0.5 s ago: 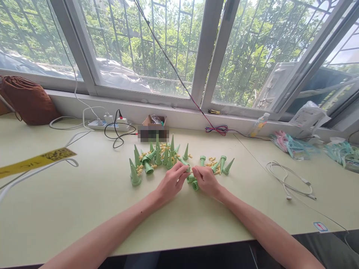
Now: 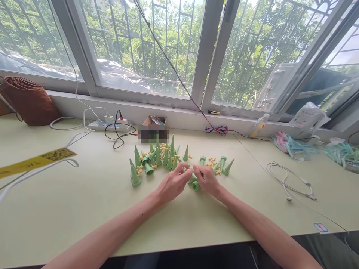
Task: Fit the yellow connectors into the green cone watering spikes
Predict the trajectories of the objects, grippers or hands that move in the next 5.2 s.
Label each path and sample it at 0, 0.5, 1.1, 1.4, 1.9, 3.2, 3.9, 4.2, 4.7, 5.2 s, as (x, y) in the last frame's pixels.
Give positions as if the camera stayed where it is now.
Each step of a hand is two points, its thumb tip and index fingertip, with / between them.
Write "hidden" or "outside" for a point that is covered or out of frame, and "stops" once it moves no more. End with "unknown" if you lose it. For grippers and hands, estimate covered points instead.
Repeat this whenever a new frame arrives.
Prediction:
green cone watering spike: (186, 170) (184, 166) (188, 170) (191, 175) (183, 165) (186, 166) (188, 179) (189, 171) stops
left hand: (187, 175)/(195, 174) (186, 168)/(182, 173) (186, 172)/(188, 175) (184, 176)/(194, 174) (185, 165)/(181, 171) (189, 177)/(192, 176) (184, 181)/(196, 183) (189, 175)/(190, 172) (189, 170)/(187, 168) (188, 175)/(188, 172)
right hand: (194, 166)/(201, 178) (192, 170)/(190, 172) (192, 173)/(195, 180) (194, 173)/(195, 180) (190, 173)/(189, 169) (195, 171)/(198, 180) (193, 170)/(202, 179) (193, 169)/(200, 179) (192, 174)/(193, 177) (194, 173)/(198, 181)

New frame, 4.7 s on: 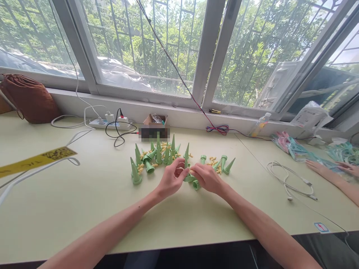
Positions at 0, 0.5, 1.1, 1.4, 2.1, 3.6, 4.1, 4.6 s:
green cone watering spike: (186, 168) (188, 168) (186, 165) (187, 166) (191, 173) (186, 172) (183, 174) (183, 177)
left hand: (190, 169)/(187, 166) (189, 173)/(189, 171) (185, 178)/(195, 178) (184, 176)/(195, 176) (192, 170)/(191, 163) (189, 170)/(188, 163) (186, 170)/(185, 167) (185, 171)/(185, 167)
right hand: (193, 172)/(193, 176) (195, 172)/(198, 180) (194, 170)/(198, 182) (195, 167)/(199, 178) (197, 167)/(199, 175) (206, 156)/(205, 162) (202, 161)/(201, 162) (200, 166)/(199, 168)

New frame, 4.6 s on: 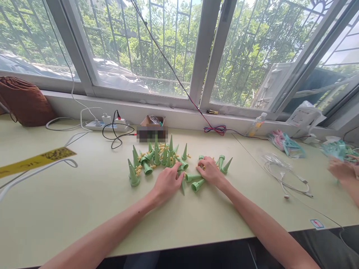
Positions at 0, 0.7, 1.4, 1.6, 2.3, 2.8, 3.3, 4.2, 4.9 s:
yellow connector: (201, 165) (188, 167) (186, 170) (187, 169) (187, 169) stops
left hand: (183, 172)/(183, 168) (184, 168)/(184, 170) (184, 168)/(183, 175) (185, 168)/(183, 176) (184, 168)/(182, 176) (184, 171)/(182, 166) (184, 173)/(182, 169) (186, 170)/(183, 166) (186, 169)/(182, 165)
right hand: (198, 167)/(198, 168) (191, 170)/(190, 169) (190, 175)/(186, 173) (190, 173)/(186, 172) (192, 171)/(187, 171) (193, 169)/(190, 169) stops

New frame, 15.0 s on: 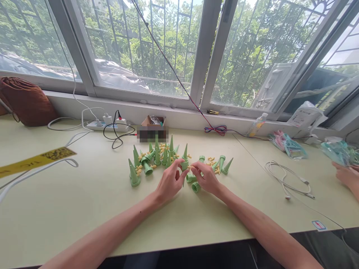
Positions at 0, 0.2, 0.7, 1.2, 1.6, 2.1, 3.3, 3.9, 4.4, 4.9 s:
green cone watering spike: (185, 171) (185, 171) (185, 172) (185, 172) (185, 172) (185, 174) (184, 177) (184, 180) stops
right hand: (192, 168)/(190, 171) (191, 170)/(190, 170) (193, 168)/(195, 177) (193, 169)/(196, 176) (193, 168)/(199, 177) (194, 168)/(195, 175) (187, 176)/(189, 174) (186, 177)/(190, 178) (187, 179)/(190, 181) (187, 178)/(191, 182)

